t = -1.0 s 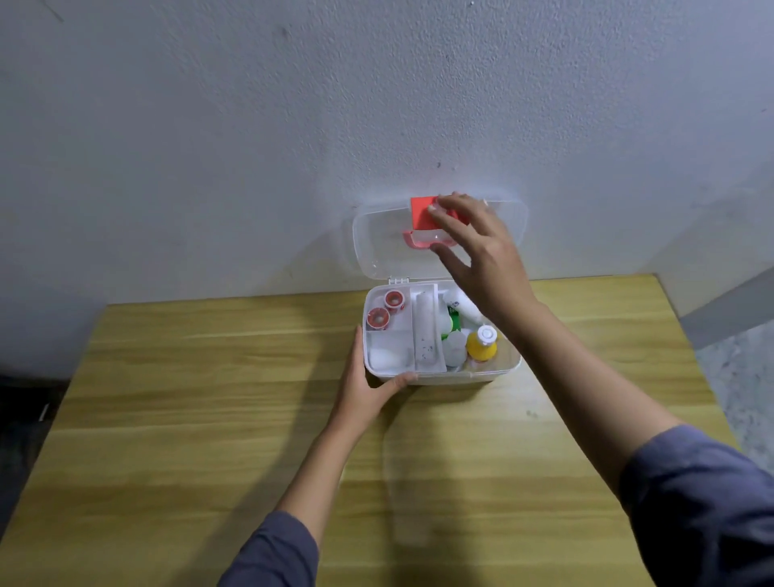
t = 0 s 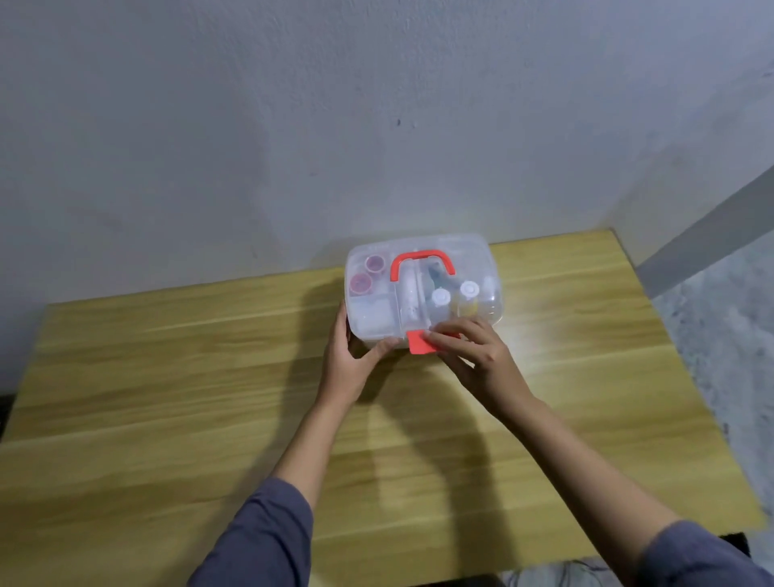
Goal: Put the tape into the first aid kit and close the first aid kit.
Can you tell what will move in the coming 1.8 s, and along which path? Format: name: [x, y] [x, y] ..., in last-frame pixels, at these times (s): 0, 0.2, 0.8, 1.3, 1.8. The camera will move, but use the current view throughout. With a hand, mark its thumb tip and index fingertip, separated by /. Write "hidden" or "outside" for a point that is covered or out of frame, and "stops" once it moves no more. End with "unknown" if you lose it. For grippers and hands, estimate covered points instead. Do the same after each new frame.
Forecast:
clear plastic first aid kit with red handle: [423, 294] [423, 292] [423, 286] [421, 281] [422, 270]
left hand: [400, 339]/[363, 299] [387, 320]/[358, 293] [387, 313]/[357, 290] [402, 303]/[348, 260] [414, 299]/[358, 246]
right hand: [438, 341]/[425, 331] [435, 345]/[426, 329] [428, 322]/[441, 280] [447, 298]/[489, 243] [450, 286]/[486, 233]

